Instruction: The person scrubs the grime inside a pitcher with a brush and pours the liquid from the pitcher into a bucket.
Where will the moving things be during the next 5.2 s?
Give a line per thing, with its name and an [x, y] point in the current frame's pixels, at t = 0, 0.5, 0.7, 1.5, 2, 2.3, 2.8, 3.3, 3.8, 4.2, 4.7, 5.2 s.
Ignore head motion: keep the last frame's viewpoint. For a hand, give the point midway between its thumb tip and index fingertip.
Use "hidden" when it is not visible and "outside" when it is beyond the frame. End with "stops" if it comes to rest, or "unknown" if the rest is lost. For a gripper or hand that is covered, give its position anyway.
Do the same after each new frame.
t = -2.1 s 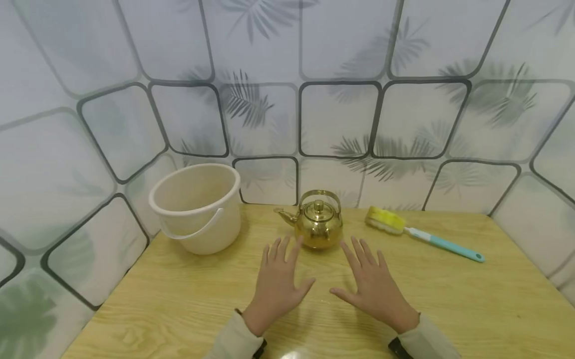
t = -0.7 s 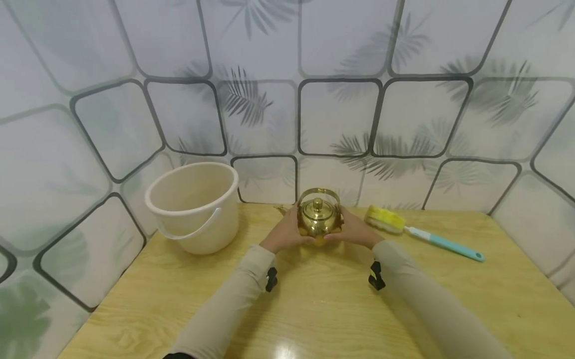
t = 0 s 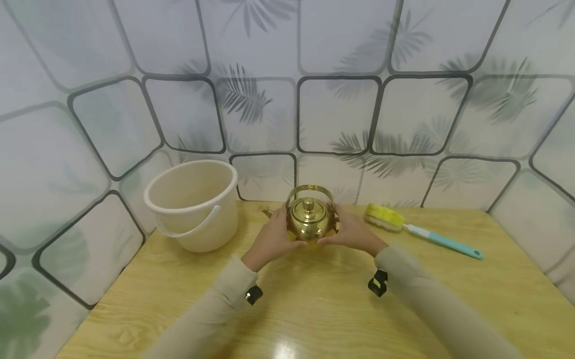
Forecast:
gold metal teapot: [310, 220] [303, 248] [303, 251] [302, 256] stops
gold teapot lid: [309, 208] [302, 235] [302, 237] [301, 239] [299, 239] [299, 239] [310, 224] [362, 229] [399, 252] [406, 259] stops
left hand: [298, 222] [289, 249] [289, 252] [278, 231] stops
right hand: [321, 221] [314, 246] [314, 249] [307, 227] [297, 233] [297, 232] [310, 219] [361, 227] [400, 250] [406, 256] [404, 255] [373, 239]

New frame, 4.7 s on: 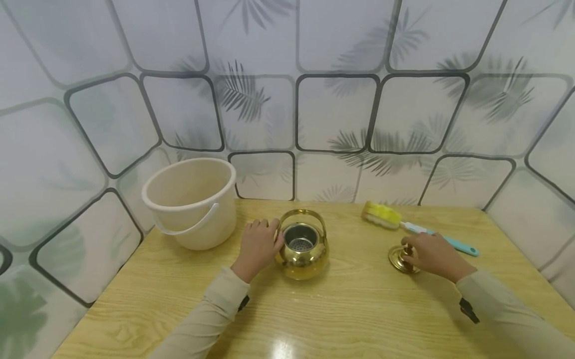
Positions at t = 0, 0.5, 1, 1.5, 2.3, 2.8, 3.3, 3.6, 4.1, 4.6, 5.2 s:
metal tea strainer cup: [300, 238] [300, 238] [300, 238] [300, 238] [298, 237] [299, 235] [299, 232] [301, 227] [331, 207] [349, 221] [348, 232]
right hand: [401, 253] [371, 237] [310, 250] [299, 258] [301, 250] [301, 250] [300, 247] [304, 239] [332, 221] [349, 231] [346, 240]

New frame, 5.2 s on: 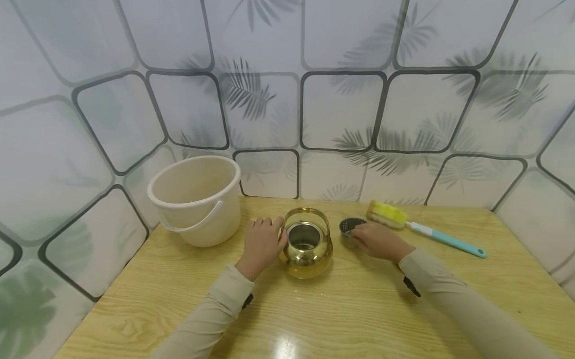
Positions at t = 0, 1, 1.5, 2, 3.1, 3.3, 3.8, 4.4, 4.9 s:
yellow sponge brush with blue handle: [425, 230] [425, 230] [425, 230] [425, 230] [423, 231] [423, 230] [423, 228] [424, 211] [425, 200]
right hand: [351, 240] [357, 247] [354, 244] [369, 227] [425, 234] [427, 235] [427, 233] [424, 213] [426, 199]

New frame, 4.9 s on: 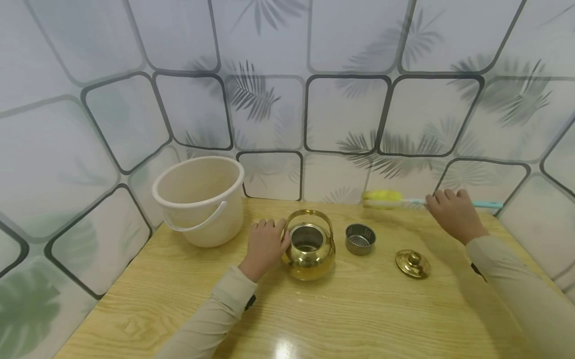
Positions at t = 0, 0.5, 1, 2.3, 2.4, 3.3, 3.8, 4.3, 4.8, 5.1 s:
yellow sponge brush with blue handle: [429, 203] [399, 191] [366, 202] [320, 206] [318, 206] [317, 203] [321, 207] [322, 209] [311, 207] [309, 206]
right hand: [429, 203] [400, 190] [369, 198] [318, 215] [317, 217] [316, 209] [322, 209] [321, 217] [311, 213] [308, 210]

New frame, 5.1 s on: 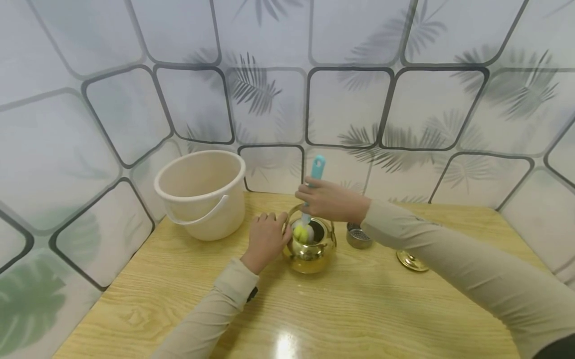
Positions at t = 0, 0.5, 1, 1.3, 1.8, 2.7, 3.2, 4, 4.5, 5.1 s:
yellow sponge brush with blue handle: [310, 200] [316, 200] [323, 201] [321, 203] [310, 202] [323, 200] [322, 203] [308, 201] [315, 201] [322, 204]
right hand: [310, 204] [316, 202] [323, 206] [320, 211] [309, 208] [324, 206] [322, 213] [310, 206] [319, 205] [323, 212]

